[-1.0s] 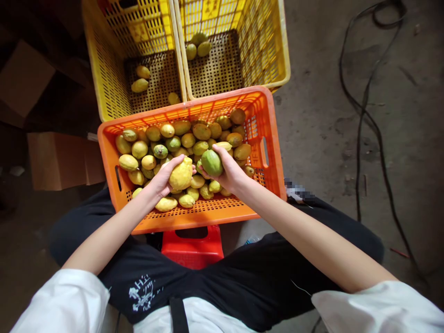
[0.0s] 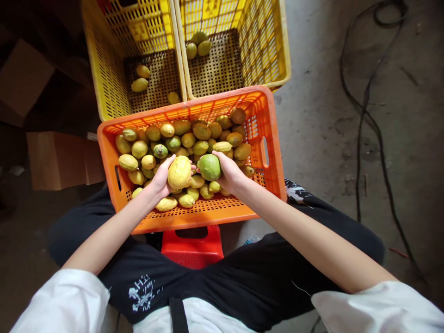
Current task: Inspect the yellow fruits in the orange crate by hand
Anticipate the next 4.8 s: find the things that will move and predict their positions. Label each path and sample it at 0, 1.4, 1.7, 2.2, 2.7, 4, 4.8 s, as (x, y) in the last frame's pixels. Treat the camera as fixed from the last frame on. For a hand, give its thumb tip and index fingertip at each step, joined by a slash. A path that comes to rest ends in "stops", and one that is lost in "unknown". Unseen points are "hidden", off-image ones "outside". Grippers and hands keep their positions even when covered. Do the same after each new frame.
smooth yellow lemon: (180, 172) (177, 173) (184, 179) (189, 183) (195, 187) hidden (166, 81)
green lemon: (209, 166) (212, 169) (216, 165) (224, 119) (213, 37) stops
left hand: (175, 153)/(191, 158) (170, 161)/(183, 161) (181, 164)/(184, 168) unknown
right hand: (208, 146)/(205, 152) (209, 154)/(203, 154) (214, 151)/(210, 154) (216, 108)/(217, 107) (233, 88)/(234, 84) (234, 142)/(241, 138) (229, 164)/(231, 161)

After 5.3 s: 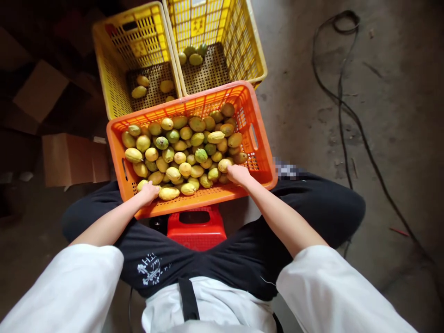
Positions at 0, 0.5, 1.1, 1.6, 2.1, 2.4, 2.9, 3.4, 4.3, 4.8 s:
large bumpy yellow lemon: (173, 174) (173, 177) (175, 163) (171, 153) (174, 158) (175, 159) (180, 165) (180, 166) (180, 163) (177, 162)
yellow-green lemon: hidden hidden (205, 175) (207, 150) (214, 147) (214, 149) (211, 155) (208, 156) (217, 152) (219, 151)
left hand: (170, 201)/(158, 190) (176, 185)/(173, 173) (178, 148)/(180, 153) (170, 138)/(167, 138) (173, 135)/(175, 144) (173, 138)/(173, 144) (175, 147)/(186, 149) (185, 148)/(184, 151) (181, 141)/(183, 147) (179, 145)/(178, 148)
right hand: (227, 175)/(226, 172) (213, 170)/(219, 173) (205, 181)/(203, 172) (205, 141)/(202, 140) (210, 133)/(211, 138) (212, 134)/(210, 138) (205, 140)/(203, 144) (198, 141)/(204, 146) (206, 135)/(211, 140) (213, 138)/(211, 139)

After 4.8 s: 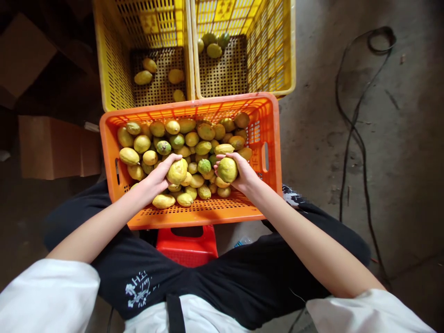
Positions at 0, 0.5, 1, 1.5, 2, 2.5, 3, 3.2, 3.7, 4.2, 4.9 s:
yellow-green lemon: (227, 169) (225, 170) (222, 170) (220, 170) (221, 171) (220, 171) (219, 171) (218, 172) (214, 173) (212, 176) (216, 173)
left hand: (183, 156)/(181, 157) (182, 158)/(182, 161) (178, 151)/(182, 153) (189, 154)/(185, 159) (190, 155)/(187, 162) (181, 156)/(188, 158) (193, 160)/(189, 162) (192, 159)/(189, 162) (192, 156)/(191, 166) (198, 164)/(191, 167) (184, 154)/(188, 158)
right hand: (222, 153)/(220, 154) (222, 155)/(220, 156) (218, 154)/(222, 155) (209, 157)/(217, 157) (218, 153)/(218, 157) (213, 151)/(215, 156) (216, 156)/(213, 157) (217, 157)/(211, 158) (206, 159)/(209, 160) (208, 162)/(205, 164) (210, 157)/(210, 162)

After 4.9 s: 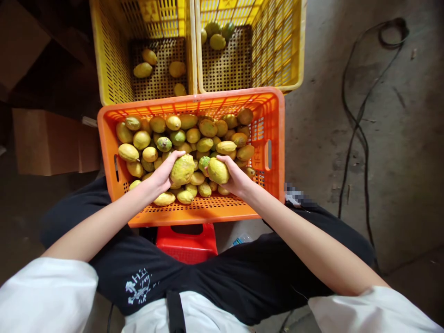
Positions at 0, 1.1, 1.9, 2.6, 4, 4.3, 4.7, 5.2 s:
left hand: (185, 151)/(190, 155) (191, 151)/(192, 160) (183, 154)/(194, 154) (184, 153)/(186, 155) (195, 160)/(189, 159) (190, 153)/(190, 157) (186, 152)/(194, 157) (191, 153)/(188, 156)

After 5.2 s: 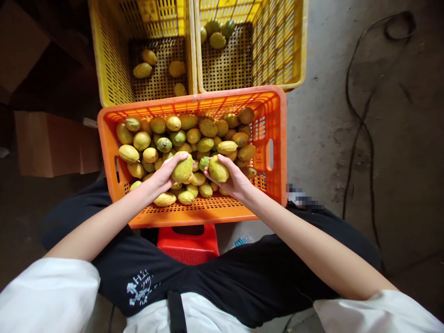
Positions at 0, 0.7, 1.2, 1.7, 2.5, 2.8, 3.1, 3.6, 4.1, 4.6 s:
left hand: (191, 154)/(188, 157) (178, 152)/(189, 153) (187, 143)/(192, 156) (188, 149)/(187, 152) (190, 154)/(186, 155) (189, 155)/(186, 156) (185, 152)/(192, 154) (182, 151)/(190, 154) (183, 148)/(193, 156) (189, 152)/(191, 156)
right hand: (213, 152)/(215, 158) (219, 155)/(213, 156) (214, 152)/(210, 161) (210, 157)/(211, 160) (208, 153)/(210, 162) (204, 160)/(207, 165) (204, 159)/(205, 165) (213, 160)/(211, 163) (215, 149)/(210, 162) (212, 153)/(215, 159)

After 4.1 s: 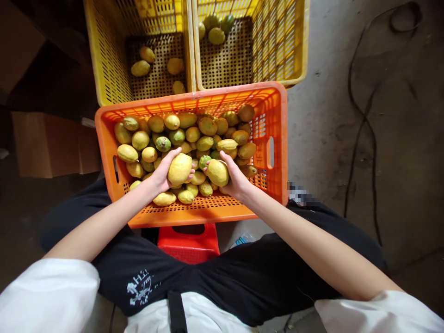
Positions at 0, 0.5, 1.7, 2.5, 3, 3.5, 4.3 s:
right hand: (214, 147)/(210, 161) (212, 152)/(215, 158) (215, 147)/(213, 156) (218, 153)/(213, 156) (212, 156)/(210, 156) (210, 155)/(206, 157) (216, 152)/(212, 157)

